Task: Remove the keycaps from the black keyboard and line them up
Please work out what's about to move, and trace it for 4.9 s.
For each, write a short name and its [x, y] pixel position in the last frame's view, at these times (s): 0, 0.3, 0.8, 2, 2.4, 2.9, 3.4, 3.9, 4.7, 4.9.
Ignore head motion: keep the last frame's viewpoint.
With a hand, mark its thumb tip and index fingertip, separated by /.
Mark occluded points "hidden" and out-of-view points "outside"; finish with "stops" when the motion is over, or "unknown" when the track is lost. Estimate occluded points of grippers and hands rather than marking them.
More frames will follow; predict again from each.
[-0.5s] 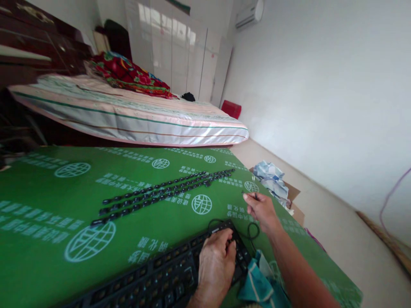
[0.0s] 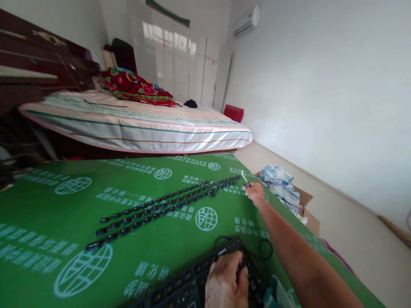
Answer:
left hand: [238, 270]/[243, 257] [238, 273]/[244, 260] [234, 264]/[238, 249] [231, 260]/[227, 241] [230, 259]/[225, 240] [222, 251]/[216, 238] [221, 247]/[214, 237] stops

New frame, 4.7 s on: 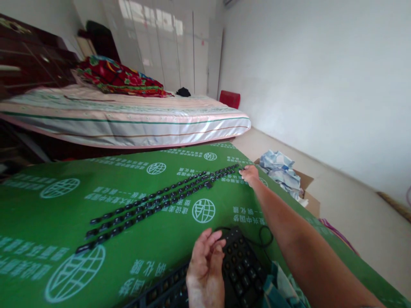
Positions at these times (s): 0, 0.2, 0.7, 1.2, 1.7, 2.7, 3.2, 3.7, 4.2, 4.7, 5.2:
wire keycap puller: [243, 169] [243, 168] [243, 167] [243, 167] [244, 167] [248, 167] hidden hidden hidden [247, 168] [253, 167]
left hand: [220, 239]/[209, 231] [219, 240]/[210, 231] [219, 240]/[209, 232] [218, 241]/[210, 232] [221, 240]/[211, 231] [196, 236]/[205, 230] [198, 238]/[204, 231] [199, 237]/[204, 230] [203, 235]/[204, 233] [204, 239]/[205, 233] [206, 239]/[206, 233]

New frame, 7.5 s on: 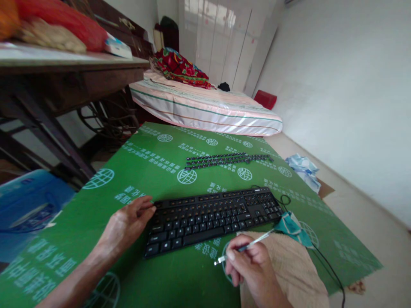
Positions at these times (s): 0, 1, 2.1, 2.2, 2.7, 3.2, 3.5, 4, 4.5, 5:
wire keycap puller: [244, 248] [185, 238] [163, 231] [162, 230] [163, 226] [165, 229] [162, 229] [164, 230] [170, 223] [169, 222]
left hand: [155, 209]/[153, 201] [147, 226]/[154, 215] [149, 228]/[157, 216] [149, 228]/[157, 217] [148, 244]/[159, 234] [151, 251]/[159, 243] [153, 250]/[162, 240] [154, 248]/[160, 242] [158, 250]/[161, 241] [154, 244]/[161, 239]
right hand: [229, 251]/[228, 256] [166, 245]/[173, 246] [150, 238]/[151, 246] [148, 237]/[152, 246] [149, 233]/[156, 237] [153, 244]/[154, 241] [150, 240]/[153, 245] [151, 239]/[157, 244] [156, 234]/[162, 239] [153, 233]/[160, 238]

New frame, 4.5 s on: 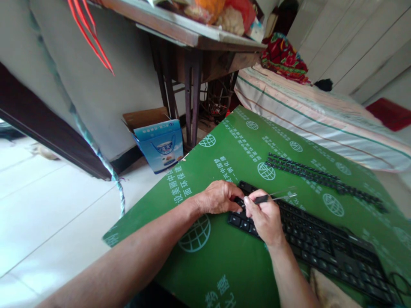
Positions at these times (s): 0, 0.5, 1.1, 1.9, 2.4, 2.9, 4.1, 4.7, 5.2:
wire keycap puller: [260, 199] [260, 199] [263, 197] [289, 204] [296, 207] [299, 213] [310, 204] [307, 203] [306, 203]
wide black keycap: [238, 202] [238, 199] [236, 192] [241, 181] [238, 176] [235, 173] [262, 165] stops
left hand: [241, 212]/[243, 207] [242, 207]/[244, 206] [240, 198]/[241, 197] [242, 181]/[242, 186] [240, 176]/[244, 183] [237, 174]/[239, 179] [264, 168]/[264, 167] stops
right hand: [247, 200]/[248, 207] [247, 198]/[247, 206] [249, 196]/[249, 202] [279, 189]/[263, 192] [282, 196]/[268, 198] [303, 205]/[283, 205] [313, 194]/[293, 197] [311, 193]/[291, 197] [309, 193]/[289, 197]

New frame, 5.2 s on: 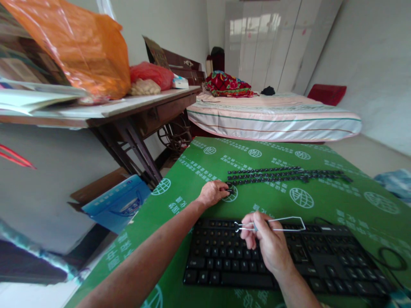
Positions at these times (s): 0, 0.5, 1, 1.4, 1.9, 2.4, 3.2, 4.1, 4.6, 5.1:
wire keycap puller: [258, 227] [258, 226] [259, 226] [259, 226] [258, 226] [259, 226] [259, 226] [246, 242] [225, 244] [222, 239]
left hand: [228, 193]/[230, 191] [228, 193]/[229, 191] [228, 193]/[229, 190] [228, 194]/[229, 189] [227, 194]/[229, 192] [227, 194]/[229, 191] [227, 194]/[229, 190] [203, 227]/[203, 222] [204, 258]/[210, 243] [205, 263]/[211, 249]
right hand: [255, 214]/[244, 225] [255, 214]/[243, 225] [255, 213]/[243, 225] [254, 214]/[244, 225] [253, 214]/[243, 226] [253, 214]/[243, 226] [253, 213]/[243, 225] [228, 245]/[227, 246] [207, 245]/[215, 256] [209, 244]/[211, 250]

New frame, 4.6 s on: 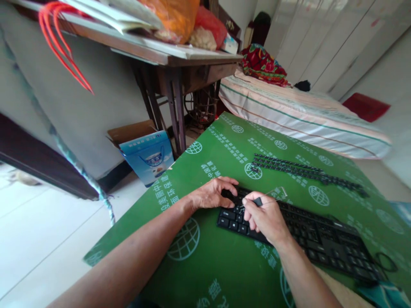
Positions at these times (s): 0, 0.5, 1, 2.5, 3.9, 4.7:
wire keycap puller: [258, 202] [252, 199] [252, 199] [248, 201] [259, 200] [254, 192]
left hand: [234, 208]/[239, 199] [233, 212]/[239, 204] [231, 210]/[238, 205] [234, 213]/[241, 209] [241, 202]/[246, 201] [241, 195]/[241, 191]
right hand: [242, 198]/[245, 209] [240, 199]/[240, 204] [238, 204]/[239, 206] [240, 203]/[241, 200] [245, 196]/[250, 200] [255, 192]/[250, 192]

